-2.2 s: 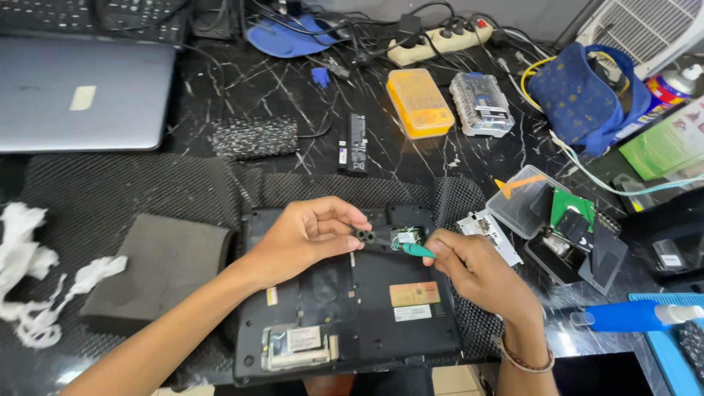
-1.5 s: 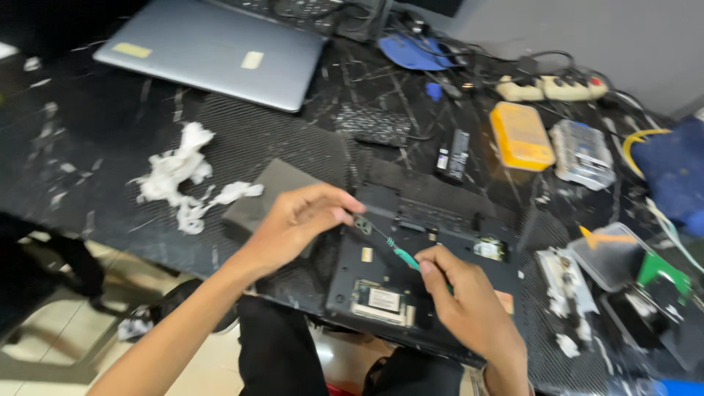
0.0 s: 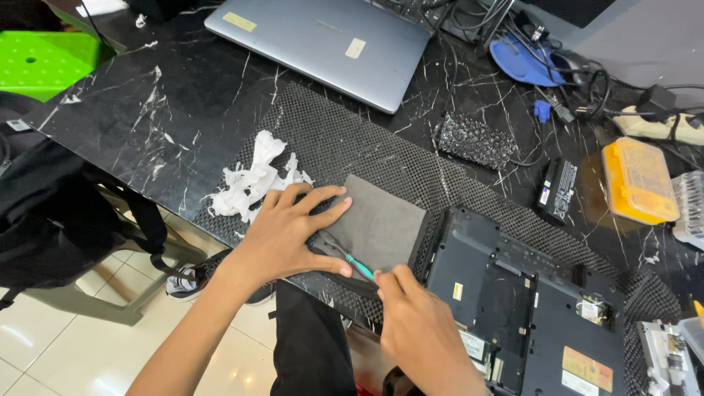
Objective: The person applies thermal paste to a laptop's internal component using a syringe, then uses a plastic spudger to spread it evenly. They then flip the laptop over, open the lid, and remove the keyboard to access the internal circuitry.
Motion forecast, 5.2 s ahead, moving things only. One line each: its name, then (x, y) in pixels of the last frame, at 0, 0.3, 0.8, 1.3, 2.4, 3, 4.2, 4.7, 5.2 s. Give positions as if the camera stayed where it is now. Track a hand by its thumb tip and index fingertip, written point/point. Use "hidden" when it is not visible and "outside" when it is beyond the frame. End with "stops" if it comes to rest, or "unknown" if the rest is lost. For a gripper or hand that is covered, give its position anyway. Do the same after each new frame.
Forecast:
green and black toothbrush: (357, 265) (366, 265) (371, 262) (365, 258) (498, 309) (606, 311) (600, 308) stops
left hand: (347, 276)/(348, 203) (347, 276)/(348, 201) (348, 271)/(348, 201) (350, 277)/(348, 200) (506, 246)/(500, 267) (625, 240)/(614, 272) (595, 205)/(594, 259) (597, 206)/(599, 261) (606, 233)/(592, 265)
right hand: (384, 296)/(378, 284) (399, 306)/(387, 278) (398, 295)/(387, 278) (391, 288)/(383, 277) (537, 336)/(518, 331) (631, 333)/(617, 325) (630, 326)/(631, 341) (620, 325)/(622, 336) (614, 306)/(595, 306)

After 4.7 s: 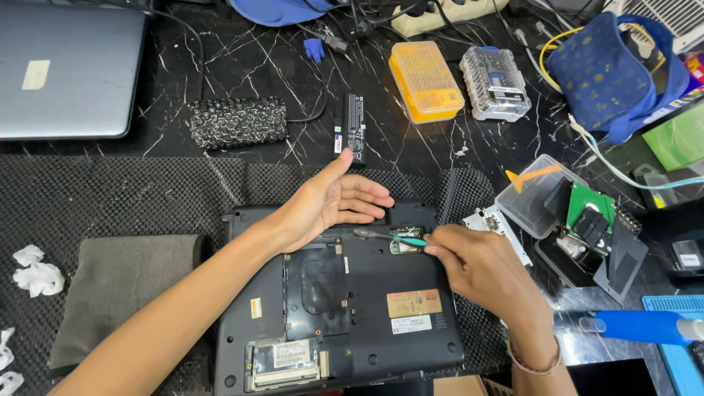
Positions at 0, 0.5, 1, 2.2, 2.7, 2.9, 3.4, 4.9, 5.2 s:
green and black toothbrush: (405, 239) (401, 238) (395, 233) (414, 223) (409, 225) (407, 224) (406, 222) (406, 228) (403, 231)
left hand: (344, 149)/(389, 195) (368, 172)/(385, 201) (362, 163)/(385, 197) (370, 204)/(381, 204) (359, 235)/(375, 210) (358, 235)/(375, 210) (357, 234)/(376, 199) stops
right hand: (429, 247)/(434, 256) (412, 235)/(400, 242) (404, 231)/(384, 229) (427, 231)/(412, 231) (419, 221)/(397, 220) (418, 228)/(404, 230) (422, 224)/(407, 225) (413, 231)/(417, 244) (409, 234)/(412, 241)

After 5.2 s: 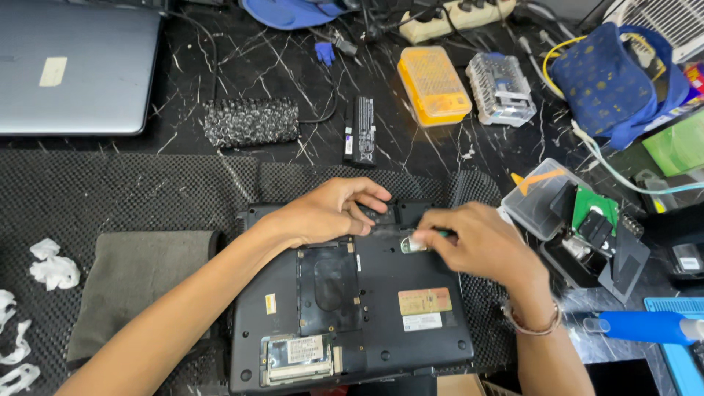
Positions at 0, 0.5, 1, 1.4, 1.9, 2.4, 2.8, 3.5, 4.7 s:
green and black toothbrush: (414, 231) (420, 224) (423, 226) (424, 223) (424, 218) (420, 226) (399, 241) (395, 233) (404, 228)
left hand: (366, 233)/(387, 200) (366, 232)/(388, 200) (364, 233)/(387, 200) (365, 233)/(387, 202) (365, 230)/(389, 201) (366, 224)/(386, 200) (367, 201)/(383, 198) (367, 199)/(383, 203) (372, 198)/(382, 200)
right hand: (420, 234)/(422, 241) (432, 228)/(429, 235) (430, 233)/(427, 243) (432, 225)/(431, 236) (431, 221)/(428, 233) (430, 222)/(427, 238) (403, 241)/(407, 254) (404, 236)/(401, 243) (415, 229)/(398, 229)

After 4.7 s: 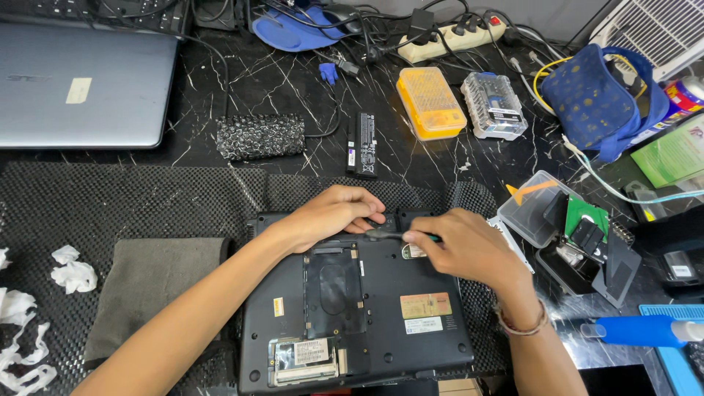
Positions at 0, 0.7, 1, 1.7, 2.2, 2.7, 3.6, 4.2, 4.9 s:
green and black toothbrush: (405, 235) (415, 241) (414, 237) (410, 236) (408, 238) (418, 236) (425, 238) (420, 236) (418, 237)
left hand: (375, 207)/(384, 209) (376, 208)/(384, 209) (377, 208)/(383, 210) (376, 208)/(385, 210) (377, 208)/(384, 211) (378, 208)/(386, 209) (374, 241)/(385, 216) (369, 240)/(390, 219) (365, 240)/(389, 219)
right hand: (415, 236)/(400, 237) (422, 239)/(403, 242) (422, 237)/(406, 245) (416, 236)/(405, 243) (418, 241)/(403, 246) (427, 234)/(417, 248) (434, 237)/(432, 257) (427, 233)/(420, 249) (424, 235)/(416, 246)

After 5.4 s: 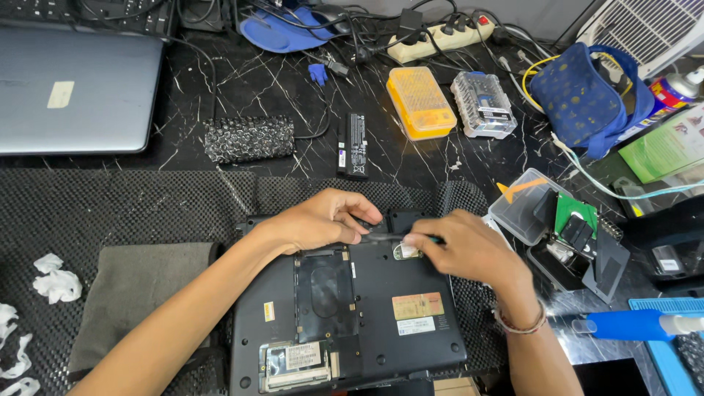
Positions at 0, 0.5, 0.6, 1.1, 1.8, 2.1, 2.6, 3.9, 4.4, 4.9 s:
green and black toothbrush: (407, 238) (403, 237) (412, 236) (404, 237) (395, 243) (389, 244) (410, 234) (408, 235) (402, 240) (408, 239)
left hand: (357, 241)/(380, 219) (356, 241)/(380, 219) (355, 240)/(378, 219) (357, 241)/(379, 219) (359, 218)/(378, 215) (361, 214)/(379, 215) (364, 215)/(379, 215) (364, 200)/(374, 200) (369, 201)/(377, 208) (371, 196)/(378, 206)
right hand: (409, 236)/(406, 248) (408, 237)/(402, 245) (417, 233)/(407, 246) (407, 234)/(413, 251) (398, 243)/(398, 254) (393, 246)/(401, 256) (410, 234)/(423, 251) (407, 236)/(415, 245) (401, 243)/(411, 256) (413, 240)/(421, 260)

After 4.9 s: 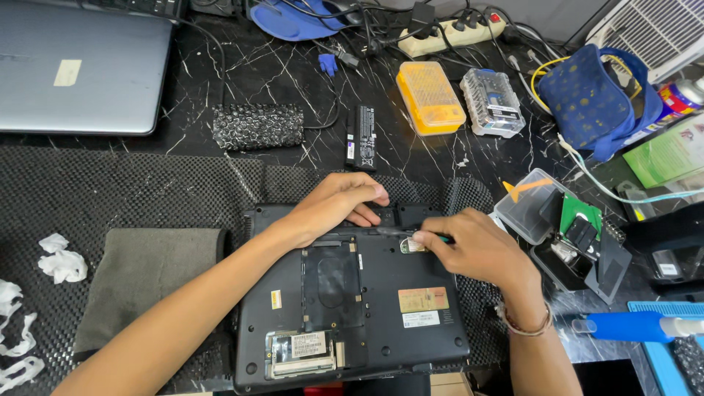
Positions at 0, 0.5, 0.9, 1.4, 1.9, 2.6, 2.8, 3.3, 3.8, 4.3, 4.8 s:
green and black toothbrush: (417, 233) (395, 239) (397, 236) (412, 232) (398, 232) (406, 236) (418, 234) (418, 232) (419, 225) (416, 231) (418, 231)
left hand: (383, 188)/(388, 199) (382, 183)/(389, 199) (382, 184)/(388, 200) (382, 183)/(389, 199) (384, 185)/(390, 202) (385, 185)/(391, 202) (383, 184)/(390, 200) (386, 186)/(391, 202) (387, 187)/(391, 202) (385, 217)/(390, 206) (389, 222)/(393, 212)
right hand: (421, 234)/(429, 254) (398, 237)/(406, 255) (398, 232)/(408, 253) (411, 231)/(425, 251) (400, 231)/(408, 248) (406, 237)/(412, 253) (417, 238)/(428, 258) (421, 236)/(430, 254) (423, 216)/(425, 245) (418, 216)/(431, 246) (419, 215)/(435, 248)

